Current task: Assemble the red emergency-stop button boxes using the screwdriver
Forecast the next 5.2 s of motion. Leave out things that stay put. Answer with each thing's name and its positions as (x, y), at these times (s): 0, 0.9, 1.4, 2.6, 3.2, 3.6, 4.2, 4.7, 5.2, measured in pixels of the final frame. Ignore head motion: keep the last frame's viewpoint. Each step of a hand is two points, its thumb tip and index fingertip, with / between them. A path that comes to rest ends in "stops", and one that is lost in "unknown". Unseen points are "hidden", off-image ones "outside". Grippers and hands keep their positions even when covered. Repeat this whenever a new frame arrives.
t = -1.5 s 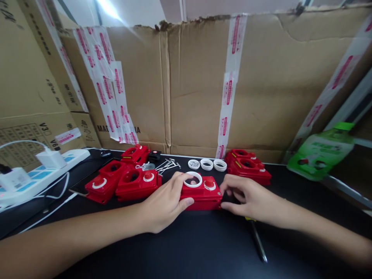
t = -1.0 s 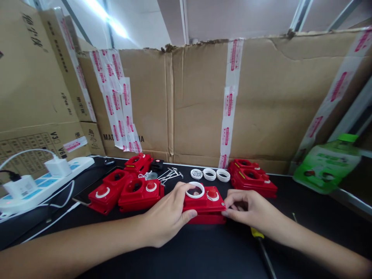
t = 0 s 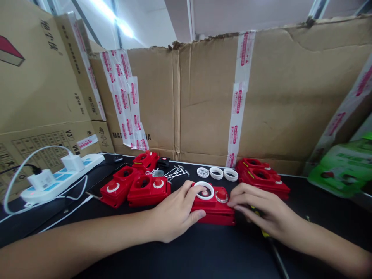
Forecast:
red button box cover: (213, 199) (213, 198) (212, 197) (241, 270) (235, 252) (230, 245) (228, 245) (226, 232) (227, 235)
white plastic ring: (203, 191) (204, 190) (204, 188) (233, 259) (222, 254) (217, 245) (215, 241) (216, 232) (217, 234)
translucent round disc: hidden hidden hidden (201, 190) (201, 190) (200, 190) (200, 186) (165, 165) (159, 171)
left hand: (202, 211)/(206, 192) (203, 211)/(205, 185) (203, 207)/(198, 181) outside/(225, 242) (215, 251)/(216, 244) (211, 246)/(210, 239) (213, 248)/(211, 234) (214, 229)/(211, 231) (214, 237)/(212, 231)
right hand: (238, 207)/(227, 207) (200, 165)/(200, 159) (242, 189)/(242, 191) (252, 204)/(250, 203) (225, 200)/(211, 185) (202, 198)/(198, 195) (197, 183)/(199, 190) (161, 168)/(163, 164) (157, 172)/(158, 166)

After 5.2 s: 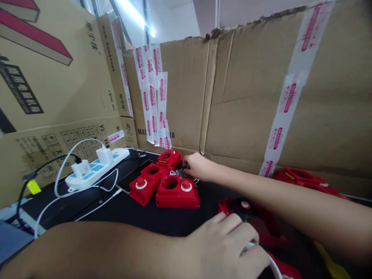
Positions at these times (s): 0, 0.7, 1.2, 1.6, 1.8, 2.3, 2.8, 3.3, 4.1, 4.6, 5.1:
red button box cover: (282, 269) outside outside outside (274, 259) (286, 272) (289, 278) outside (274, 269) outside outside
white plastic ring: (266, 263) (265, 271) (267, 273) (263, 264) (262, 254) (268, 265) (269, 270) (266, 271) (254, 254) (262, 277) outside
black round speaker: (245, 206) (245, 206) (245, 208) (242, 174) (220, 156) (187, 157) (188, 162) stops
left hand: (261, 267)/(256, 257) outside/(258, 260) outside/(264, 264) outside/(262, 263) (257, 255)/(255, 255) (261, 270)/(258, 256) outside/(260, 260) outside/(260, 261) outside/(253, 245) outside/(264, 261) outside/(270, 272)
right hand: (181, 173)/(181, 166) (219, 187)/(224, 187) (243, 205)/(243, 208) (241, 193)/(238, 189) (208, 167)/(210, 165) (184, 160)/(183, 154) (187, 164)/(185, 158) (215, 168)/(215, 172) (307, 236)/(293, 226) outside/(275, 277) outside

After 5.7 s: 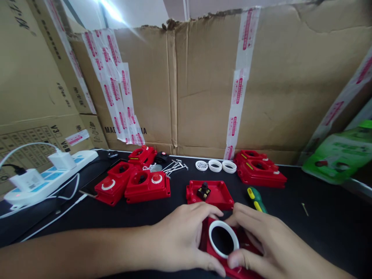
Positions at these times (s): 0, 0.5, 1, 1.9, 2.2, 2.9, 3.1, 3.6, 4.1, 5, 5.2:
red button box cover: (235, 250) (235, 253) (236, 252) (236, 250) (238, 249) (236, 248) (235, 247) stops
white plastic ring: (224, 239) (223, 239) (222, 239) (222, 235) (222, 236) (222, 233) (221, 233) (222, 232) (220, 230) (221, 233) (222, 233)
left hand: outside/(226, 221) outside/(227, 227) outside/(230, 219) outside/(225, 233) outside/(221, 233) (230, 278)/(216, 229) (233, 278)/(217, 228) outside/(222, 226) outside/(213, 226) outside/(215, 226) outside/(213, 225)
right hand: (222, 254)/(224, 240) (226, 243)/(228, 246) (229, 237)/(230, 246) (215, 258)/(228, 239) (219, 252)/(228, 239) (227, 242)/(222, 234) (229, 240)/(221, 234) (218, 251)/(225, 233) (225, 239)/(220, 233) (221, 247)/(221, 234) (227, 242)/(218, 233)

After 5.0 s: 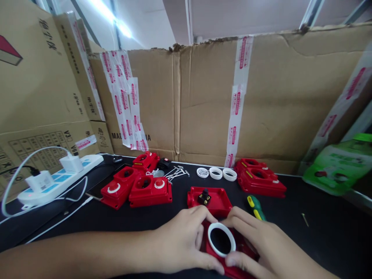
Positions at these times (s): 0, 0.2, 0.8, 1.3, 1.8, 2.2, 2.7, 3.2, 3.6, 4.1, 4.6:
red button box cover: (235, 251) (235, 251) (237, 257) (238, 256) (236, 255) (237, 254) (239, 258) (237, 263) (236, 262) (235, 258) (235, 258)
white plastic ring: (221, 239) (222, 240) (222, 246) (223, 245) (222, 244) (223, 241) (223, 243) (224, 245) (240, 227) (233, 165) (231, 171)
left hand: outside/(216, 232) outside/(214, 232) outside/(217, 232) outside/(213, 236) outside/(214, 228) outside/(211, 234) outside/(207, 231) outside/(208, 226) outside/(213, 228) outside/(220, 233) outside/(218, 234)
right hand: (221, 253)/(221, 241) (227, 248)/(219, 240) (228, 261)/(219, 241) (218, 272)/(220, 243) (231, 254)/(217, 237) (220, 268)/(213, 225) (231, 266)/(213, 226) (240, 267)/(213, 226) (247, 249)/(227, 205) (229, 167)/(227, 161) (228, 175)/(226, 170)

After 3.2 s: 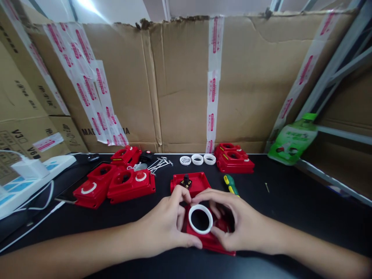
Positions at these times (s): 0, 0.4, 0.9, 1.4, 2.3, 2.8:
red button box cover: (213, 232) (212, 231) (211, 228) (211, 228) (213, 224) (193, 178)
white plastic ring: (201, 219) (212, 201) (210, 149) (209, 155) stops
left hand: (207, 255)/(189, 206) (208, 256)/(194, 208) (209, 256)/(199, 211) (210, 257)/(198, 212) (202, 249)/(197, 201) (185, 186)/(181, 167)
right hand: (214, 234)/(192, 205) (220, 218)/(203, 185) (209, 152)/(207, 146) (208, 160)/(206, 155) (208, 154)/(207, 150) (208, 154)/(207, 150)

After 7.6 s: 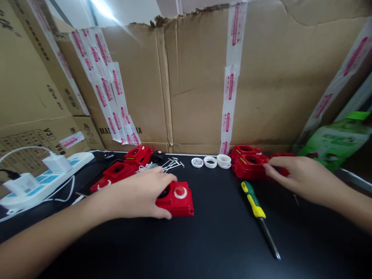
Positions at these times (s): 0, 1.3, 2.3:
red button box cover: (173, 194) (202, 177) (216, 228)
red button box base: (176, 211) (205, 198) (203, 190)
left hand: (169, 214)/(175, 182) (190, 188)/(191, 176) (196, 238)/(194, 226)
right hand: (263, 167)/(272, 177) (249, 179)/(256, 188) (250, 177)/(250, 180)

